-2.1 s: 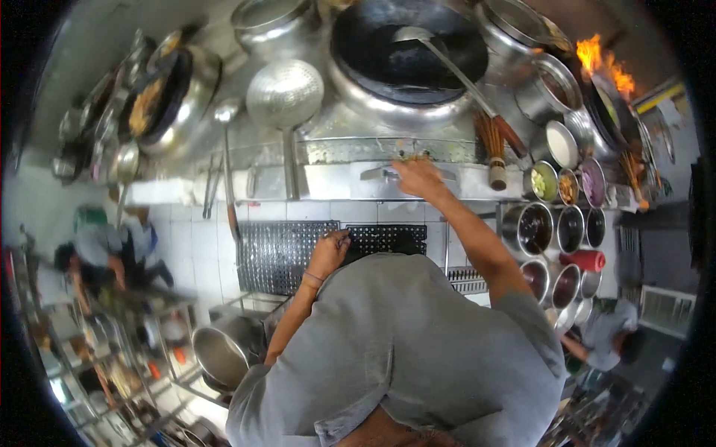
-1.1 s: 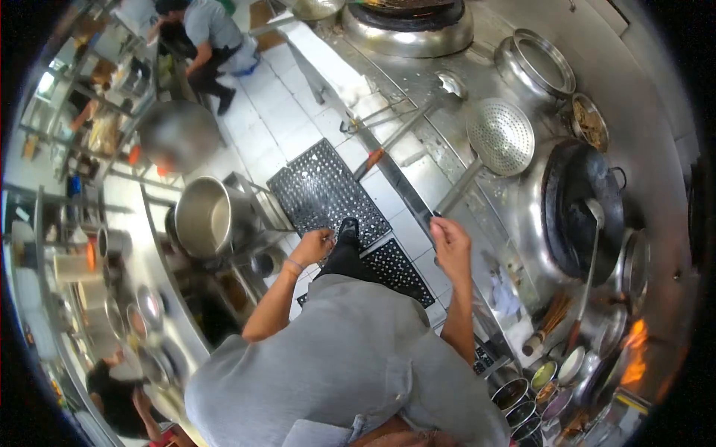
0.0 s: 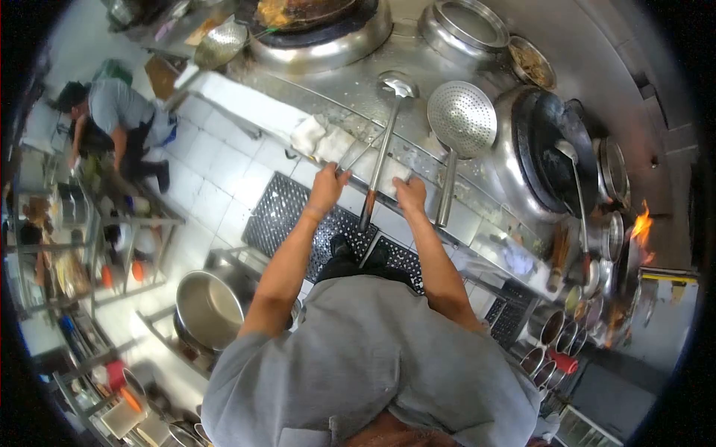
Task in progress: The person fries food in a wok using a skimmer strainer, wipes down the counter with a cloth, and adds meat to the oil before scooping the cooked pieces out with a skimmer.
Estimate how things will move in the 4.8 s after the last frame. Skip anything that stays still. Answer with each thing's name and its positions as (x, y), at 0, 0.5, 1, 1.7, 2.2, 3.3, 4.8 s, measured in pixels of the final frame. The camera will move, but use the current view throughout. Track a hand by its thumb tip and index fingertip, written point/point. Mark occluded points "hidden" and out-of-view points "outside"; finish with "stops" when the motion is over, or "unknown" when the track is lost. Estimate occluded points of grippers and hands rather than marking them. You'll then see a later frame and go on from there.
small crumpled white cloth: (307, 134) (307, 134) (307, 134) (357, 123) (477, 221) hidden hidden
metal tongs: (356, 154) (361, 159) (371, 163) stops
long steel ladle with wooden grip: (384, 145) (384, 145) (400, 150) (400, 140) stops
left hand: (351, 172)/(339, 173) (356, 178)/(343, 176) (347, 174)/(329, 166) (356, 133)/(356, 123) (475, 229)/(467, 200) (180, 104)/(173, 101) (183, 91)/(185, 94)
right hand: (395, 180)/(400, 187) (377, 199)/(401, 192) (388, 204)/(402, 198) (414, 258)/(416, 255) (427, 276)/(429, 272) (298, 185)/(301, 187) (301, 170)/(304, 174)

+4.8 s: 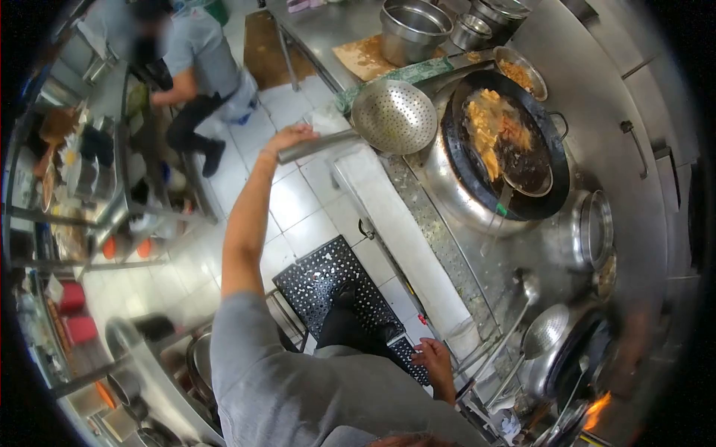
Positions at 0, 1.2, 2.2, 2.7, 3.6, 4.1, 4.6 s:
long white towel: (397, 229) (406, 241) (429, 279) (419, 266) (476, 346) (471, 346) (470, 349)
metal tongs: (479, 352) (479, 352) (479, 352) (479, 352) (499, 382) (509, 397) (518, 375)
left hand: (315, 136)/(313, 136) (355, 197)/(351, 190) (454, 318)/(460, 307) (397, 215)/(387, 201) (485, 328)/(489, 319) (469, 376)/(480, 367) (467, 341)/(479, 323)
right hand: (425, 343)/(421, 341) (412, 322)/(407, 319) (449, 381)/(444, 374) (468, 390)/(465, 384) (473, 380)/(483, 378) (486, 405)/(491, 406) (486, 392)/(510, 390)

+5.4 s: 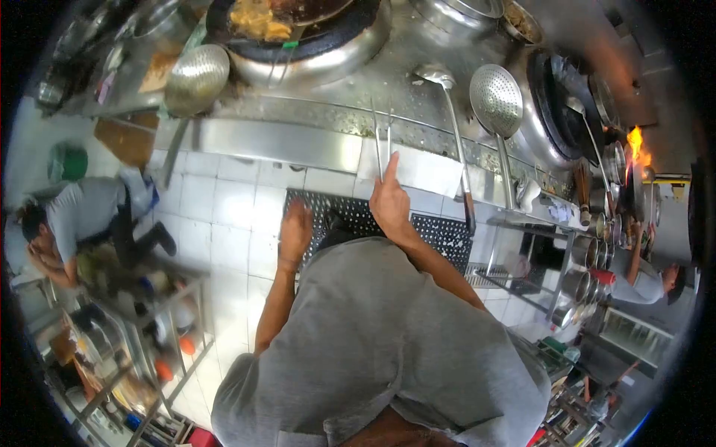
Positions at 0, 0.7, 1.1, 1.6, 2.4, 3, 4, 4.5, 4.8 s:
long steel ladle with wooden grip: (456, 140) (454, 131) (468, 123) (443, 133) stops
left hand: (306, 211)/(305, 202) (384, 173)/(386, 149) (367, 171)/(366, 147) (319, 237)/(310, 224) (305, 293)/(307, 291) (248, 236)/(247, 238) (170, 175)/(166, 172) (191, 232)/(187, 231) (165, 195)/(163, 193)
right hand: (379, 184)/(401, 158) (466, 204)/(489, 189) (479, 196)/(485, 183) (441, 202)/(470, 183) (445, 211)/(446, 198) (389, 171)/(388, 163) (365, 158)/(364, 152) (370, 146)/(366, 139) (356, 163)/(356, 155)

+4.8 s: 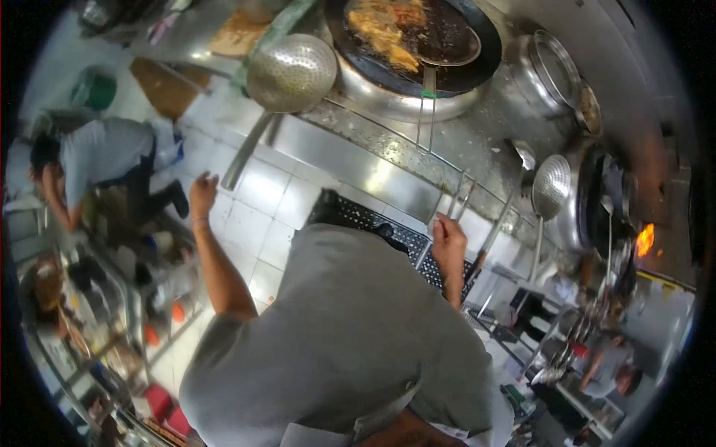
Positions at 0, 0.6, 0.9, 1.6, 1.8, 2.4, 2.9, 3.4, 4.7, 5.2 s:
wire mesh strainer with green-banded handle: (446, 40) (446, 40) (446, 40) (446, 40) (446, 40) (448, 16) (420, 13) outside (487, 1) (444, 25)
left hand: (214, 177)/(210, 172) (218, 147)/(219, 148) (244, 208)/(244, 209) (239, 189)/(240, 189) (245, 204)/(247, 206) (248, 201)/(253, 202) (247, 205)/(250, 206) (247, 215)/(250, 215) (238, 199)/(243, 197) (266, 160)/(279, 155)
right hand: (439, 224)/(440, 215) (389, 233)/(396, 220) (423, 185)/(407, 176) (448, 111)/(420, 100) (450, 102)/(424, 94) (433, 137)/(431, 126) (444, 178)/(452, 152) (480, 190)/(485, 166) (510, 103)/(506, 93) (474, 116)/(470, 107)

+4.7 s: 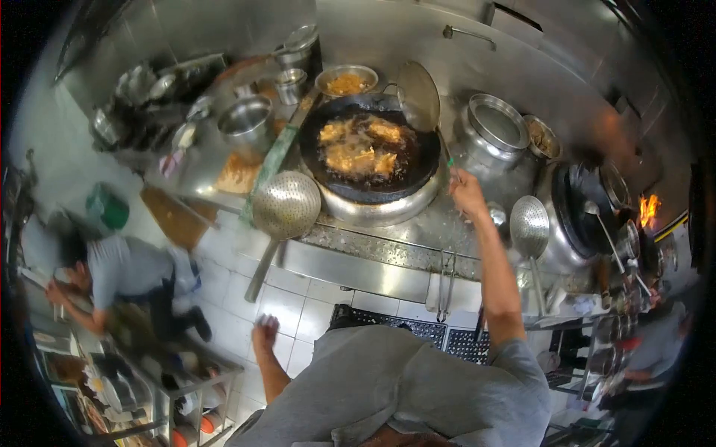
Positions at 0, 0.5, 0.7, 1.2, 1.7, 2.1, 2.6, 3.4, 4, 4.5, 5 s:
large perforated steel skimmer: (286, 205) (288, 208) (273, 197) (309, 128) (291, 153) (271, 208) (283, 205) stops
wire mesh strainer with green-banded handle: (417, 97) (391, 135) (387, 137) (389, 108) (420, 118) (384, 146) (368, 140) (406, 93) (420, 111) (373, 141) (356, 109)
large fried meat chunk: (384, 131) (384, 131) (359, 137) (363, 115) (299, 157) (279, 210) (290, 208) stops
left hand: (259, 316)/(263, 314) (278, 275)/(288, 271) (276, 280)/(281, 271) (311, 213)/(310, 210) (281, 247)/(282, 237) (277, 291)/(278, 278) (283, 274)/(287, 273) (361, 189)/(353, 190) (330, 203)/(327, 183) (178, 391)/(176, 373) unknown
right hand: (454, 178)/(450, 171) (428, 201)/(424, 195) (428, 203)/(422, 196) (429, 210)/(423, 198) (447, 216)/(446, 204) (404, 210)/(400, 204) (416, 215)/(409, 209) (422, 215)/(422, 204) (435, 202)/(430, 198) (408, 213)/(402, 207) (403, 217)/(400, 207)

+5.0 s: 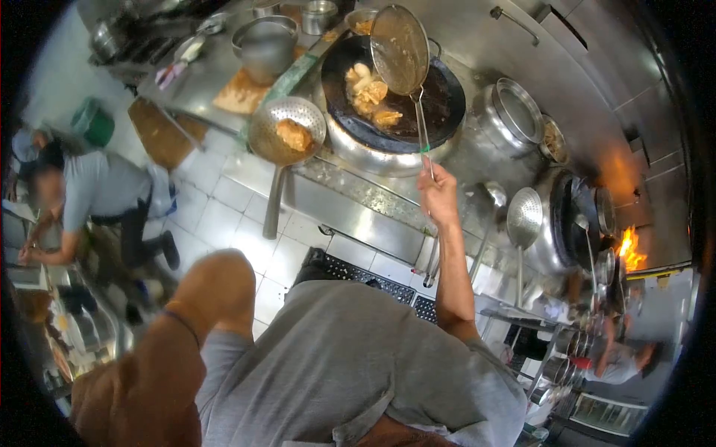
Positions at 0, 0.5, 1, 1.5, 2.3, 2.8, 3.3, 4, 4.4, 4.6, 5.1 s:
large perforated steel skimmer: (288, 131) (288, 131) (288, 131) (288, 131) (288, 131) (288, 131) (284, 132) (283, 250) (296, 420) outside outside
wire mesh strainer with green-banded handle: (399, 50) (432, 85) (399, 78) (445, 71) (559, 141) (490, 103) (394, 95) (394, 95) (394, 95) hidden hidden
large fried meat chunk: (293, 135) (293, 135) (293, 135) (293, 135) (293, 135) (293, 135) (292, 135) (293, 245) (296, 408) outside outside
right hand: (421, 172)/(418, 160) (442, 163)/(437, 162) (424, 171)/(418, 161) (447, 175)/(444, 165) (549, 165)/(551, 165) (493, 175)/(499, 162) (471, 177)/(477, 164) (440, 206)/(431, 195) (416, 235)/(404, 225) (422, 274)/(409, 264) (408, 360)/(399, 355)

